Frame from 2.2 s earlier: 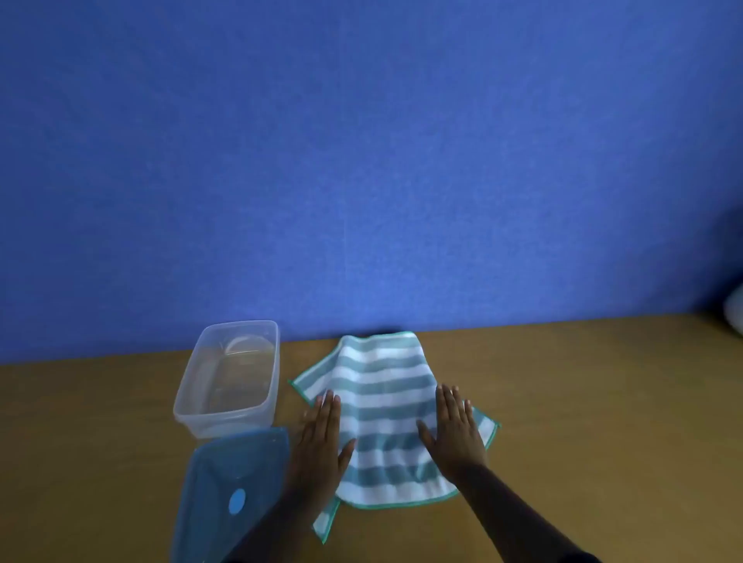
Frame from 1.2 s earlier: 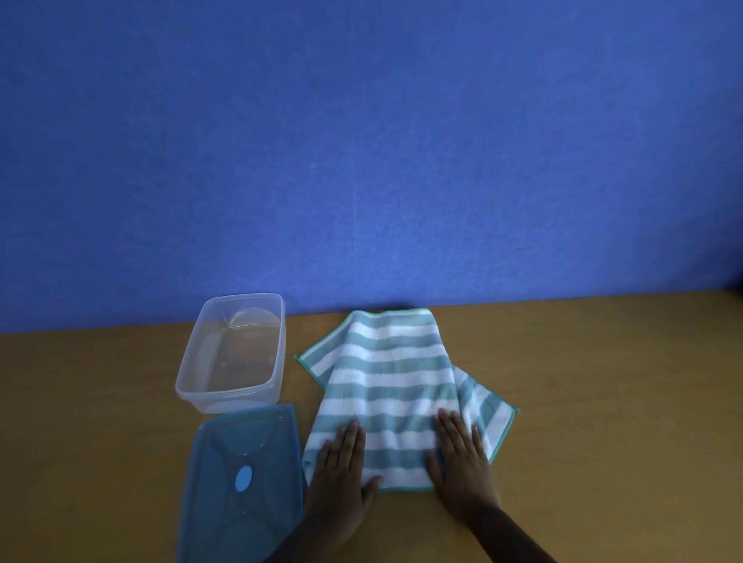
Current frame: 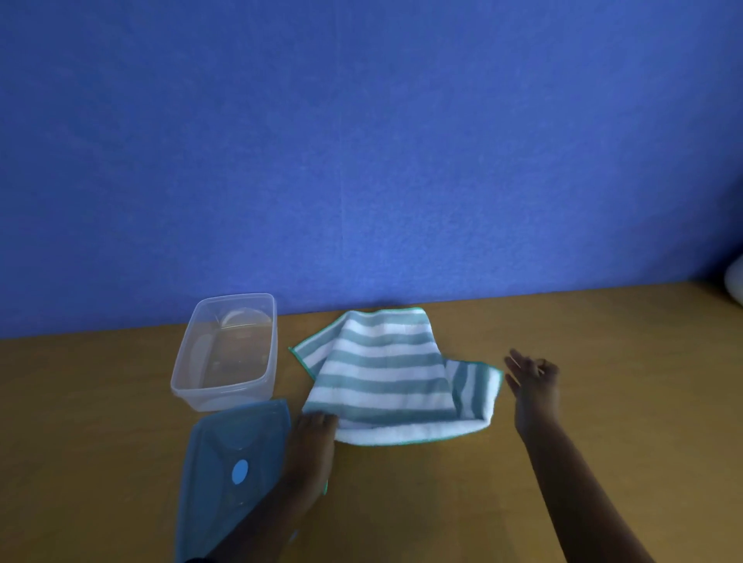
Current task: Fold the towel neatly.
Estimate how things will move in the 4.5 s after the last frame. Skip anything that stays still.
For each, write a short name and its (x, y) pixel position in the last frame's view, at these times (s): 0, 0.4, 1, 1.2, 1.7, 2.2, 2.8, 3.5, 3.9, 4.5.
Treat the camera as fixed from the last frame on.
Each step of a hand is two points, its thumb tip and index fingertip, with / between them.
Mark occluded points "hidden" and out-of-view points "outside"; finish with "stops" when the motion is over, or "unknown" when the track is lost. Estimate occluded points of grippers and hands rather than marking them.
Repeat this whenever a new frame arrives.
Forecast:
green and white striped towel: (389, 380) (389, 374) (417, 366) (421, 368) (420, 385) (385, 368) (399, 376) (384, 386) (387, 388) (365, 369)
left hand: (324, 459)/(328, 450) (340, 435)/(348, 420) (295, 380)/(308, 368) (302, 371)/(315, 349) (363, 307)/(373, 303) (353, 266)/(372, 263) (400, 298)/(396, 294) (408, 294)/(406, 297) (408, 299)/(399, 308) (337, 257)/(331, 267)
right hand: (526, 361)/(530, 365) (469, 412)/(501, 410) (530, 370)/(531, 361) (532, 356)/(534, 327) (448, 302)/(439, 308) (465, 270)/(467, 265) (434, 285)/(443, 295) (421, 319)/(416, 319) (421, 324)/(415, 326) (452, 369)/(441, 357)

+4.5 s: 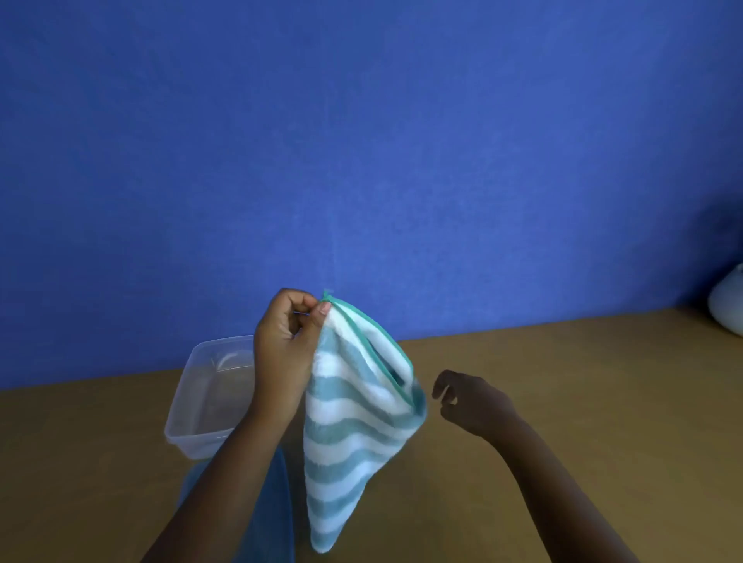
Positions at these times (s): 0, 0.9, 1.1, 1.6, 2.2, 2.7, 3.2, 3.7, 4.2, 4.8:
green and white striped towel: (354, 409) (340, 428) (340, 431) (340, 424) (341, 439) (346, 424) (344, 413) (384, 360) (396, 390) (383, 447)
left hand: (326, 302)/(320, 311) (357, 320)/(361, 304) (368, 321)/(374, 304) (365, 315)/(365, 312) (373, 340)/(375, 332) (358, 319)/(364, 318) (276, 313)/(281, 313) (274, 272)/(277, 270) (306, 291)/(311, 289) (408, 338)/(406, 338)
right hand: (444, 405)/(433, 393) (389, 434)/(387, 442) (389, 435)/(371, 412) (383, 447)/(365, 421) (366, 380)/(372, 370) (390, 434)/(381, 432) (439, 396)/(447, 396) (496, 293)/(495, 302) (488, 302)/(490, 291) (407, 325)/(410, 328)

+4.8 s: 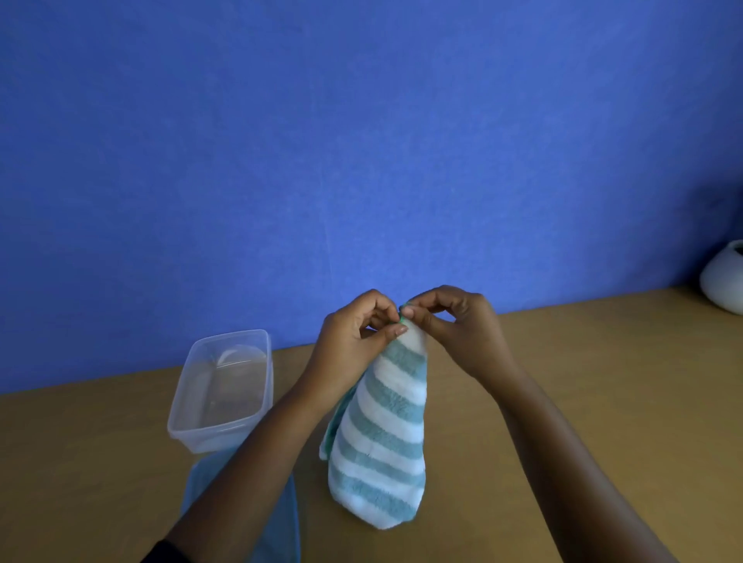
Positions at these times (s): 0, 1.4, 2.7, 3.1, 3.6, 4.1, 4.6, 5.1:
green and white striped towel: (381, 430) (415, 392) (402, 428) (392, 405) (395, 403) (434, 383) (405, 393) (379, 379)
left hand: (403, 324)/(400, 323) (321, 393)/(277, 401) (366, 392)/(365, 394) (333, 383)/(343, 347) (327, 375)/(333, 352) (300, 382)/(301, 375) (285, 356)/(275, 319) (246, 340)/(257, 344)
right hand: (400, 311)/(403, 313) (520, 291)/(515, 295) (424, 314)/(424, 318) (428, 312)/(428, 318) (445, 304)/(439, 312) (542, 289)/(533, 291) (536, 303)/(526, 306) (508, 288)/(503, 301)

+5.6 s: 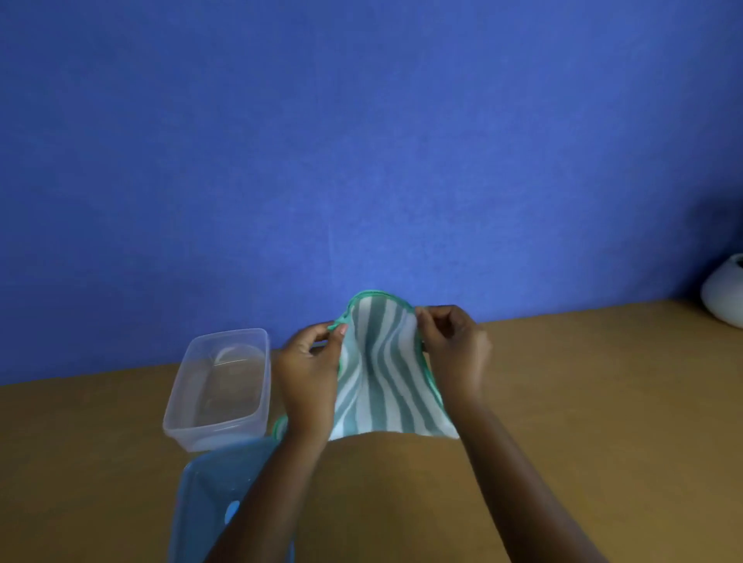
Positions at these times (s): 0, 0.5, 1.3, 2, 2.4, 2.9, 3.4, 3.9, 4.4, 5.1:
green and white striped towel: (381, 369) (375, 416) (358, 427) (365, 389) (380, 435) (378, 368) (389, 451) (384, 456) (384, 456) (390, 460)
left hand: (337, 324)/(339, 326) (350, 329)/(354, 330) (360, 339)/(370, 335) (314, 329)/(320, 327) (321, 334)/(323, 343) (333, 421)/(344, 411) outside/(361, 521) (392, 487)/(369, 458) (387, 490)/(371, 457) (331, 488)/(356, 470)
right hand: (421, 309)/(421, 320) (377, 335)/(379, 336) (374, 349)/(363, 324) (412, 352)/(423, 353) (419, 348)/(441, 356) (436, 412)/(434, 396) (419, 483)/(433, 469) (391, 469)/(399, 448) (405, 465)/(401, 432) (449, 495)/(432, 473)

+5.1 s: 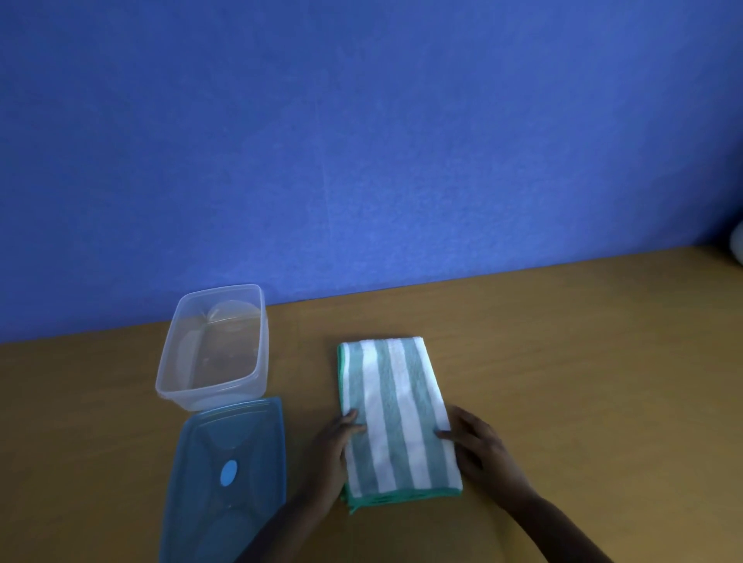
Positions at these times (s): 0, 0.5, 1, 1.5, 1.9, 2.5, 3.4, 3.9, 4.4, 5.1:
green and white striped towel: (395, 418) (395, 416) (395, 402) (399, 413) (400, 403) (397, 408) (396, 410) (395, 406) (400, 424) (405, 437)
left hand: (334, 446)/(359, 428) (343, 478)/(368, 437) (358, 463)/(366, 421) (354, 470)/(368, 434) (365, 433)/(354, 460) (358, 415)/(359, 433) (348, 443)/(360, 426) (360, 451)/(364, 414) (351, 416)/(355, 426) (353, 413)/(335, 422)
right hand: (454, 451)/(438, 430) (459, 433)/(450, 424) (455, 407)/(445, 407) (441, 464)/(438, 437) (441, 428)/(439, 436) (445, 406)/(448, 437) (459, 428)/(438, 418) (440, 441)/(440, 415) (445, 406)/(445, 420) (444, 397)/(445, 406)

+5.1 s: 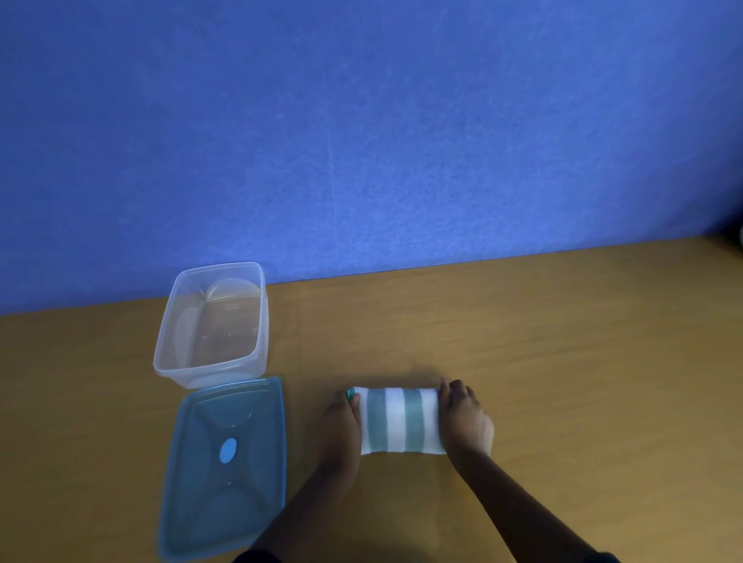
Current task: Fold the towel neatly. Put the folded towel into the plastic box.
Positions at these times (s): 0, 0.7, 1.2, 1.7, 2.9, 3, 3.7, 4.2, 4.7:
green and white striped towel: (406, 420) (405, 421) (405, 421) (405, 421) (401, 422) (404, 425) (431, 393) (427, 330) (390, 364)
clear plastic box: (215, 324) (215, 324) (215, 324) (215, 324) (215, 324) (215, 323) (308, 320) (373, 355) (382, 370)
left hand: (353, 395)/(335, 403) (404, 401)/(387, 364) (401, 404)/(393, 393) (405, 411)/(393, 400) (250, 364)/(241, 335) (250, 357)/(248, 348) (339, 400)/(328, 386) (424, 421)/(419, 403) (334, 387)/(333, 359)
right hand: (446, 381)/(446, 390) (425, 373)/(419, 364) (403, 390)/(400, 372) (409, 396)/(404, 398) (391, 413)/(402, 385) (390, 427)/(400, 387) (421, 369)/(439, 365) (440, 311)/(450, 316) (398, 341)/(414, 330)

